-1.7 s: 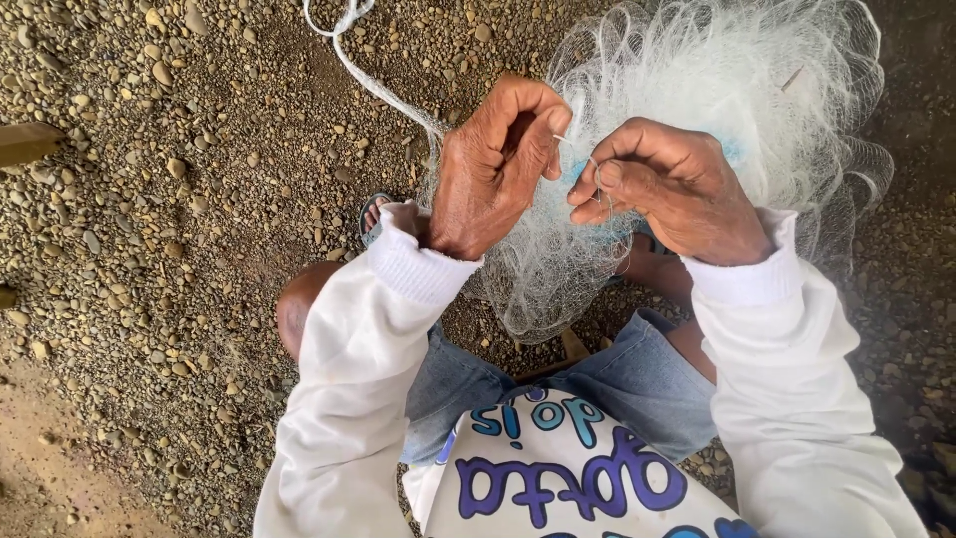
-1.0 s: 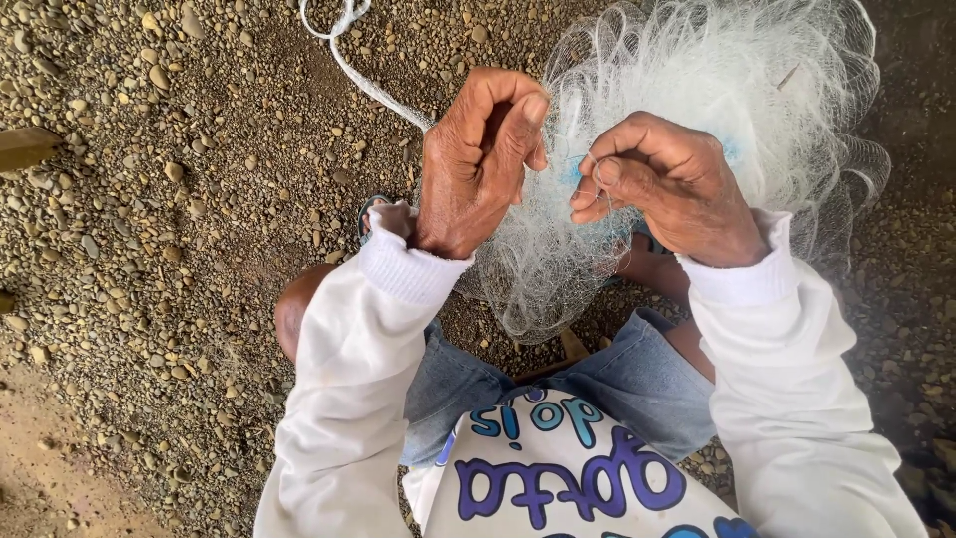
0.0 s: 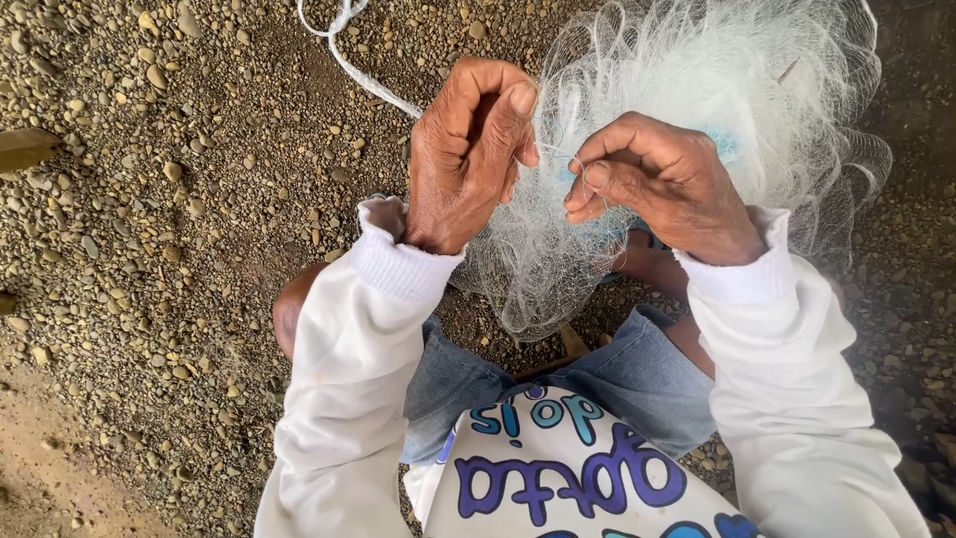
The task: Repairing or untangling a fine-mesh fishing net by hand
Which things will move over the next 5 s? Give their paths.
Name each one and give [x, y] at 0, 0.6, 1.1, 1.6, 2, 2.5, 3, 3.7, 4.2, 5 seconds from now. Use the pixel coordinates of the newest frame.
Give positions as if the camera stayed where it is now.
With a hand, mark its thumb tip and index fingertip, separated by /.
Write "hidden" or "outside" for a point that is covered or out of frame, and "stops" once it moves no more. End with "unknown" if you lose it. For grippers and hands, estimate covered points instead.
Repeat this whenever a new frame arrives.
thin clear nylon line: [562, 152] [563, 152] [558, 166] [556, 169] [560, 163] [574, 152] [584, 142] [589, 155] [594, 143] [596, 144]
left hand: [523, 96]/[530, 103] [524, 100]/[530, 109] [523, 98]/[529, 109] [520, 100]/[529, 108] [522, 101]/[529, 105] [528, 110]/[538, 111] [529, 110]/[535, 109] [536, 110]/[543, 110] [541, 118]/[557, 117] [542, 116]/[557, 118]
right hand: [590, 178]/[575, 170] [591, 180]/[577, 169] [587, 187]/[574, 178] [591, 191]/[573, 181] [591, 185]/[578, 176] [598, 171]/[585, 158] [599, 166]/[589, 152] [606, 165]/[590, 127] [605, 175]/[586, 150] [605, 176]/[587, 156]

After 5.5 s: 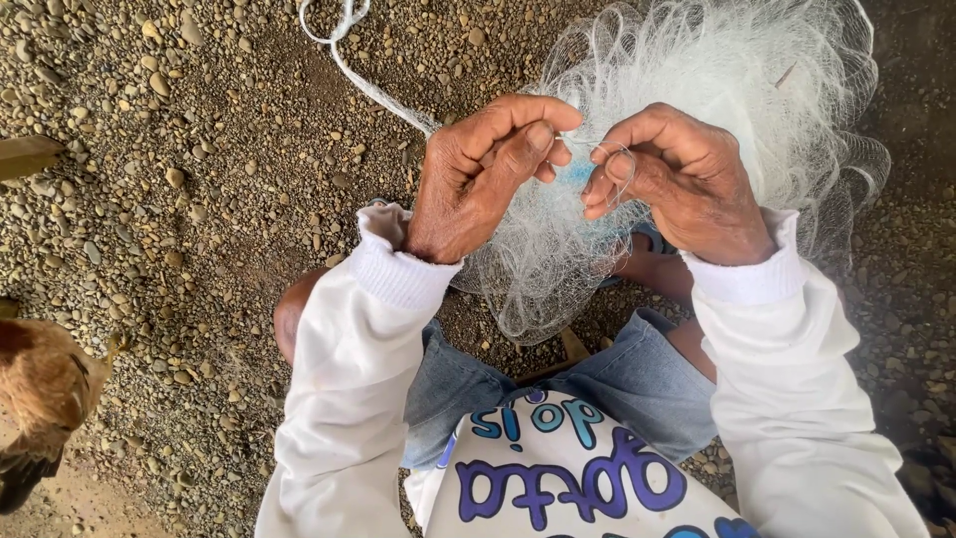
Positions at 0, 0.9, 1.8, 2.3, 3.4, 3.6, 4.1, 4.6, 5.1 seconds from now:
white fine-mesh fishing net: [692, 115] [683, 105] [688, 116] [665, 111] [683, 130] [685, 131] [694, 131] [694, 129] [709, 133]
thin clear nylon line: [600, 146] [605, 128] [603, 157] [562, 128] [563, 160] [574, 159] [587, 167] [616, 107] [653, 120]
left hand: [543, 131]/[573, 118] [527, 142]/[562, 117] [565, 145]/[585, 137] [534, 127]/[550, 108] [542, 122]/[557, 115] [551, 128]/[566, 132] [573, 140]/[587, 151] [555, 157]/[574, 117] [588, 178]/[598, 160]
right hand: [615, 169]/[596, 155] [624, 156]/[610, 149] [606, 175]/[591, 156] [626, 150]/[615, 131] [573, 188]/[562, 165] [594, 160]/[570, 149] [605, 149]/[574, 161] [635, 132]/[625, 125] [675, 114]/[669, 119]

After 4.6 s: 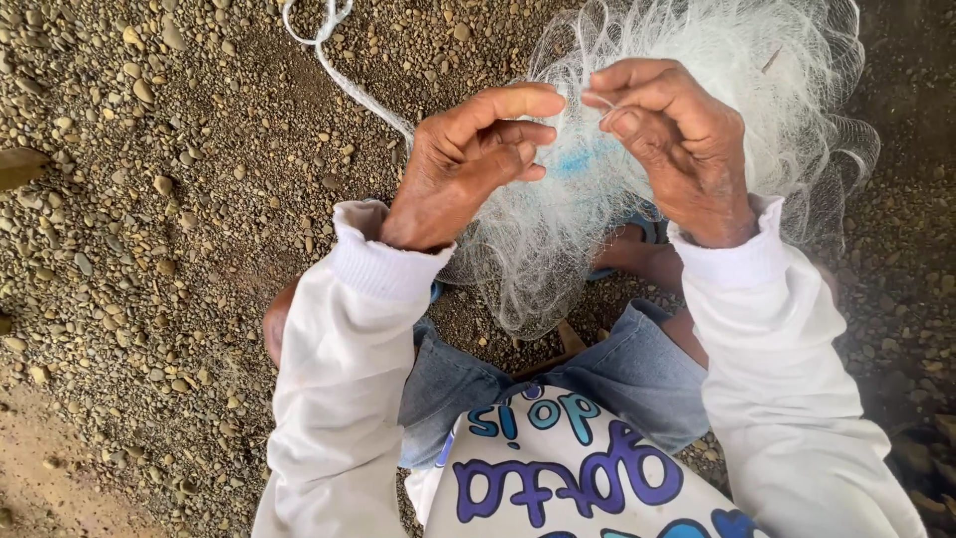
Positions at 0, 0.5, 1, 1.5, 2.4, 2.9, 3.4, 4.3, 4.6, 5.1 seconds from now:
thin clear nylon line: [595, 100] [632, 112] [630, 105] [588, 120] [568, 119] [551, 135] [556, 130] [554, 126] stops
left hand: [536, 152]/[553, 112] [571, 172]/[580, 154] [547, 151]/[562, 145] [511, 104]/[530, 108] [503, 103]/[523, 107] [502, 101]/[521, 103] [507, 105]/[529, 107] [496, 98]/[520, 94] [504, 104]/[523, 100] [502, 106]/[522, 99]
right hand: [614, 124]/[605, 118] [653, 105]/[648, 110] [663, 103]/[650, 111] [614, 124]/[609, 134] [591, 141]/[587, 144] [587, 149]/[576, 154] [584, 139]/[582, 147] [582, 151]/[576, 144] stops

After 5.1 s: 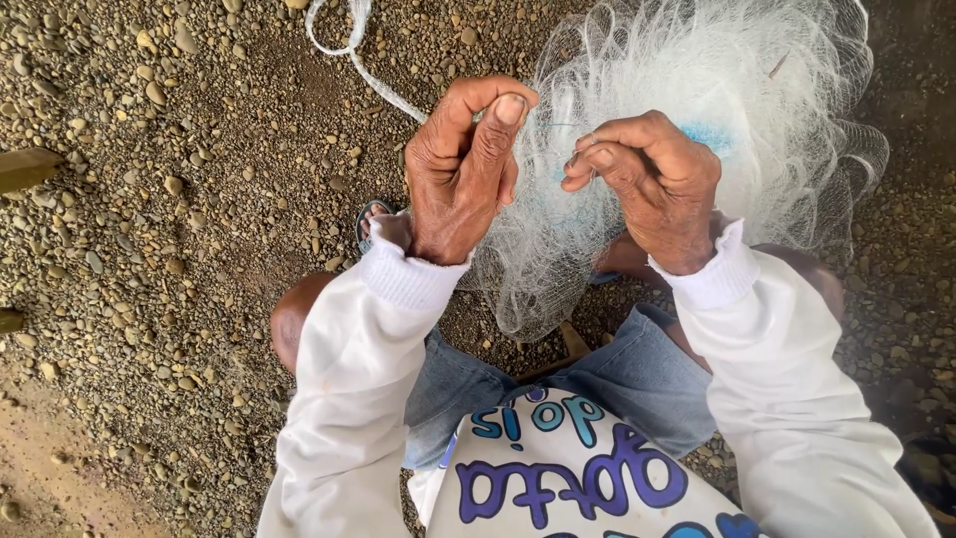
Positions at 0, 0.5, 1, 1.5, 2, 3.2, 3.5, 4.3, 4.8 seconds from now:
thin clear nylon line: [562, 124] [562, 128] [562, 129] [561, 129] [559, 133] [562, 147] [584, 157] [641, 133] [668, 131]
left hand: [509, 109]/[529, 102] [507, 111]/[532, 103] [512, 118]/[532, 106] [512, 116]/[530, 105] [511, 117]/[530, 105] [523, 126]/[533, 109] [538, 129]/[540, 118] [551, 154]/[558, 156] [536, 152]/[529, 168]
right hand: [593, 152]/[587, 146] [595, 153]/[589, 145] [596, 155]/[592, 145] [593, 161]/[592, 147] [590, 159]/[588, 147] [584, 175]/[584, 160] [591, 182]/[580, 174] [663, 144]/[660, 132] [696, 131]/[687, 131]

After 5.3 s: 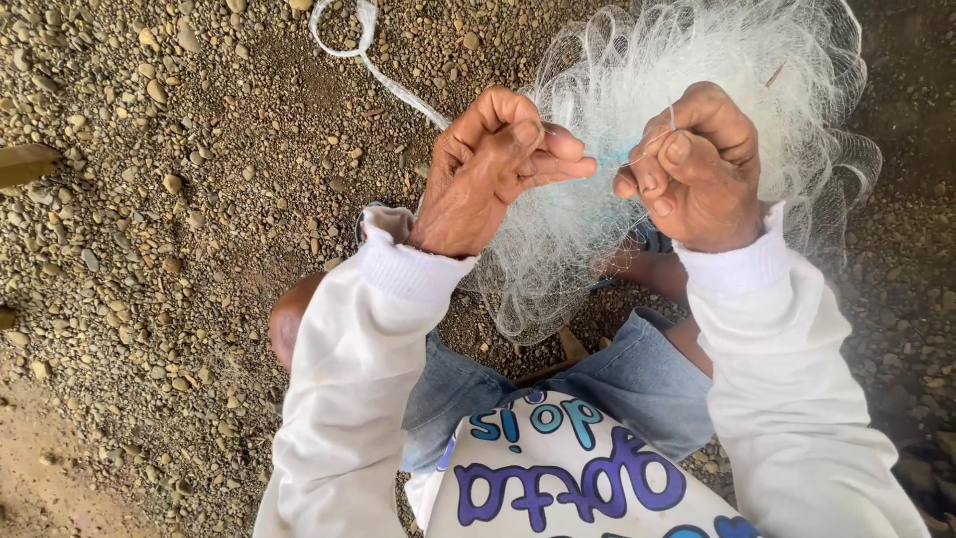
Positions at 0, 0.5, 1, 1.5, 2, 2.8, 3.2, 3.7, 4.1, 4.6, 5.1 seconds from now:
thin clear nylon line: [651, 142] [635, 138] [631, 141] [598, 146] [570, 164] [570, 155] [581, 152] [607, 129] [590, 144] [588, 161] [589, 155]
left hand: [531, 128]/[538, 131] [521, 111]/[529, 122] [517, 116]/[527, 125] [512, 118]/[520, 129] [523, 130]/[535, 135] [545, 140]/[550, 141] [549, 146]/[567, 132] [557, 155]/[576, 139] [566, 159]/[580, 148] [562, 162]/[576, 156] [547, 149]/[559, 150]
right hand: [669, 143]/[671, 140] [652, 139]/[646, 135] [646, 142]/[643, 140] [607, 160]/[604, 152] [592, 167]/[587, 176] [586, 170]/[583, 168] [589, 163]/[590, 159] [608, 159]/[608, 147] [597, 162]/[598, 141] [593, 177]/[584, 103] [592, 179]/[588, 113]

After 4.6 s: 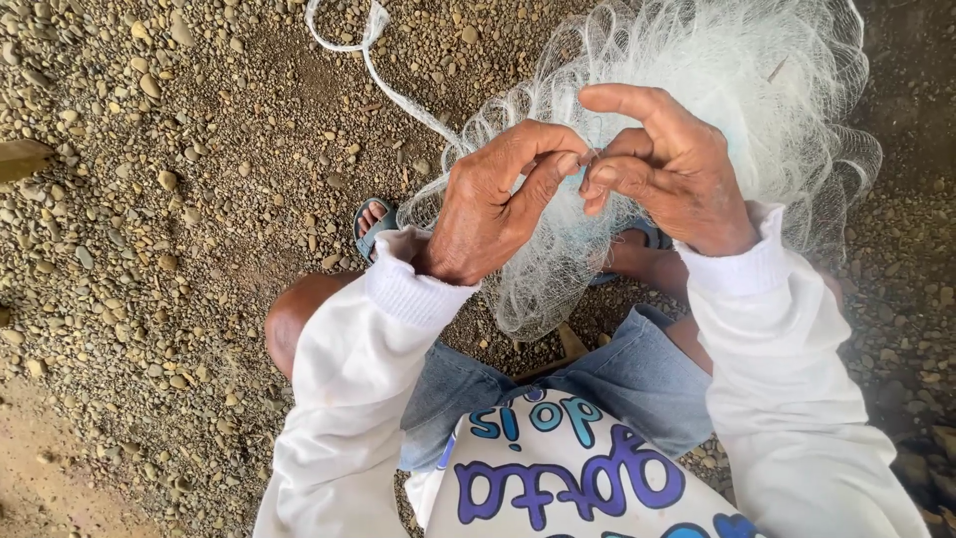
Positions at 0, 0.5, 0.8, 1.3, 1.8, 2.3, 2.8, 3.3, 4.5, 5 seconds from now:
thin clear nylon line: [592, 158] [593, 152] [589, 155] [593, 159] [588, 159] [561, 133] [579, 150] [580, 147] [609, 115] [601, 127]
left hand: [566, 160]/[579, 153] [551, 146]/[563, 146] [549, 146]/[560, 140] [551, 148]/[565, 140] [559, 153]/[576, 142] [532, 129]/[545, 113] [564, 150]/[576, 145] [564, 149]/[574, 144] [555, 166]/[557, 172] [550, 161]/[557, 154]
right hand: [596, 175]/[587, 98] [595, 176]/[592, 108] [591, 177]/[586, 118] [598, 186]/[587, 128] [595, 181]/[587, 137] [593, 170]/[595, 126] [598, 161]/[590, 125] [584, 168]/[582, 157] [625, 126]/[619, 130] [618, 135]/[612, 137]

